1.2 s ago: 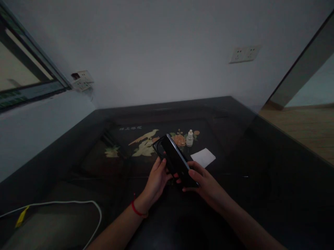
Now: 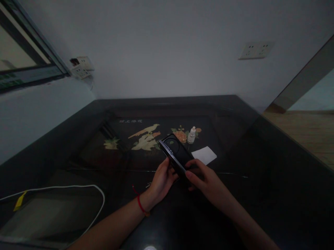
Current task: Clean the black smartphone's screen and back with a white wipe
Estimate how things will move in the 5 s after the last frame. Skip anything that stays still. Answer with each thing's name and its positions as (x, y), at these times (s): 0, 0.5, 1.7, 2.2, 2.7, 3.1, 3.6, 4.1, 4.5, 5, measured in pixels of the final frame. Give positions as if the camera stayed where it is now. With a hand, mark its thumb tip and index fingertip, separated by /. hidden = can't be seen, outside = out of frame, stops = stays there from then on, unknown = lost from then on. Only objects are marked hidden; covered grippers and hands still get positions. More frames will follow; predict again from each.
black smartphone: (175, 158) (175, 158) (178, 155) (177, 154) (172, 155) (173, 156) (174, 156) (188, 174) stops
black phone case: (178, 149) (179, 146) (177, 156) (177, 154) (172, 155) (173, 156) (174, 156) hidden hidden hidden
left hand: (172, 158)/(177, 160) (170, 157)/(178, 160) (179, 170)/(178, 157) (181, 172)/(177, 154) (173, 163)/(170, 151) (176, 167)/(172, 152) (176, 167)/(174, 153) (186, 179)/(186, 164) (189, 182)/(189, 165) (188, 179)/(189, 166)
right hand: (183, 173)/(185, 169) (186, 166)/(189, 165) (183, 176)/(188, 150) (182, 176)/(188, 150) (186, 171)/(182, 161) (182, 175)/(178, 173) (181, 174)/(181, 177) (209, 152)/(198, 151) (204, 155)/(196, 156) (203, 155)/(197, 157)

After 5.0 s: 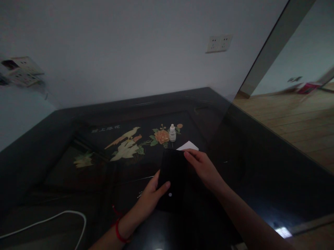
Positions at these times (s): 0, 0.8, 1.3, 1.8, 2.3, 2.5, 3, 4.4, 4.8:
black smartphone: (172, 178) (156, 151) (159, 149) (160, 150) stops
white wipe: (188, 147) (188, 147) (188, 147) (188, 147) (185, 153) (184, 151) (181, 151) (174, 155) (172, 152)
left hand: (171, 181)/(172, 167) (150, 150)/(155, 151) (158, 156)/(155, 154) (155, 157)/(152, 152) (156, 155)/(149, 161) (156, 153)/(149, 161) (155, 157)/(149, 159) (155, 157)/(150, 155) (144, 143)/(143, 142)
right hand: (182, 153)/(177, 156) (163, 167)/(164, 150) (163, 156)/(163, 153) (164, 159)/(165, 153) (193, 153)/(186, 152) (193, 163)/(185, 157) (194, 154)/(182, 153) (184, 158)/(178, 153) (190, 143)/(188, 142)

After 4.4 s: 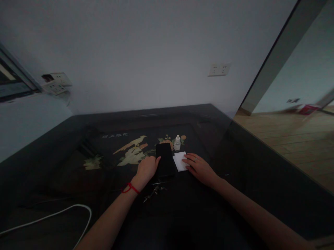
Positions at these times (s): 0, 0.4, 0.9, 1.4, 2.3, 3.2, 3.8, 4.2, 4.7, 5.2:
black smartphone: (165, 160) (165, 160) (165, 160) (165, 160) (165, 159) (165, 160) (165, 160) (165, 159) (157, 162) (168, 165)
left hand: (159, 165)/(155, 162) (152, 150)/(150, 149) (124, 144)/(125, 138) (132, 145)/(127, 139) (158, 157)/(151, 147) (159, 159)/(152, 147) (158, 158)/(153, 145) (163, 161)/(158, 153) (158, 159)/(152, 148) (158, 166)/(157, 163)
right hand: (188, 167)/(182, 162) (194, 153)/(192, 152) (210, 134)/(207, 131) (209, 134)/(210, 133) (175, 160)/(173, 154) (175, 162)/(172, 155) (177, 159)/(174, 153) (175, 163)/(171, 156) (182, 151)/(179, 144) (187, 159)/(188, 157)

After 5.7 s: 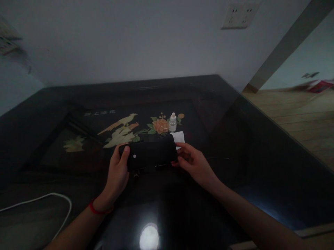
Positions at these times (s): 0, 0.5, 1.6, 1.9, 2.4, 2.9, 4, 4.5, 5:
black smartphone: (149, 152) (148, 155) (148, 157) (146, 158) (153, 164) (152, 162) (149, 163) stops
left hand: (128, 146)/(130, 145) (125, 148)/(128, 148) (124, 144)/(128, 149) (124, 143)/(128, 148) (129, 150)/(130, 155) (128, 150)/(130, 155) (123, 148)/(122, 158) (122, 149)/(122, 158) (127, 146)/(125, 152)
right hand: (177, 161)/(173, 146) (176, 162)/(173, 144) (174, 169)/(171, 147) (176, 165)/(169, 148) (182, 157)/(171, 151) (181, 158)/(171, 153) (182, 165)/(172, 158) (180, 167)/(168, 159) (176, 172)/(165, 163)

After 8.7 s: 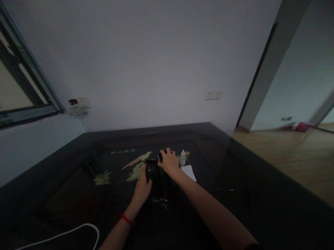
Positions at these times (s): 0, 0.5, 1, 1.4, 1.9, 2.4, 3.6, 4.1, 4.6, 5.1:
black smartphone: (165, 174) (170, 179) (170, 178) (176, 175) stops
small white bottle cap: (183, 153) (183, 153) (183, 153) (183, 151) (183, 152) (183, 153) (183, 150) (191, 159) (193, 147) (184, 151)
left hand: (149, 178)/(146, 164) (151, 179)/(151, 169) (152, 179)/(151, 169) (168, 168)/(168, 159) (185, 158)/(181, 158) stops
right hand: (160, 160)/(163, 153) (163, 160)/(165, 156) (161, 160)/(163, 155) (184, 149)/(186, 145) (181, 153)/(182, 150) (183, 153)/(180, 152) (183, 148)/(183, 148) (193, 157)/(192, 157) (194, 146)/(193, 147) (184, 151)/(183, 151)

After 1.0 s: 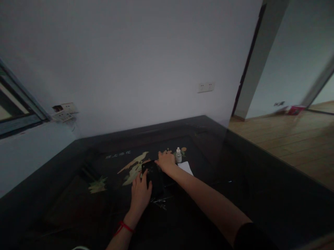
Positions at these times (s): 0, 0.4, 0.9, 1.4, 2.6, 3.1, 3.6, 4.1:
small white bottle cap: (178, 150) (178, 149) (178, 150) (178, 150) (178, 147) (186, 157) (187, 144) (179, 149)
left hand: (149, 180)/(147, 170) (163, 168)/(163, 159) (180, 155)/(177, 155) stops
right hand: (156, 160)/(159, 155) (179, 146)/(180, 142) (176, 150)/(177, 147) (178, 151)/(175, 149) (177, 146)/(177, 146) (187, 154)/(187, 154) (188, 143)/(187, 144) (178, 148)/(178, 149)

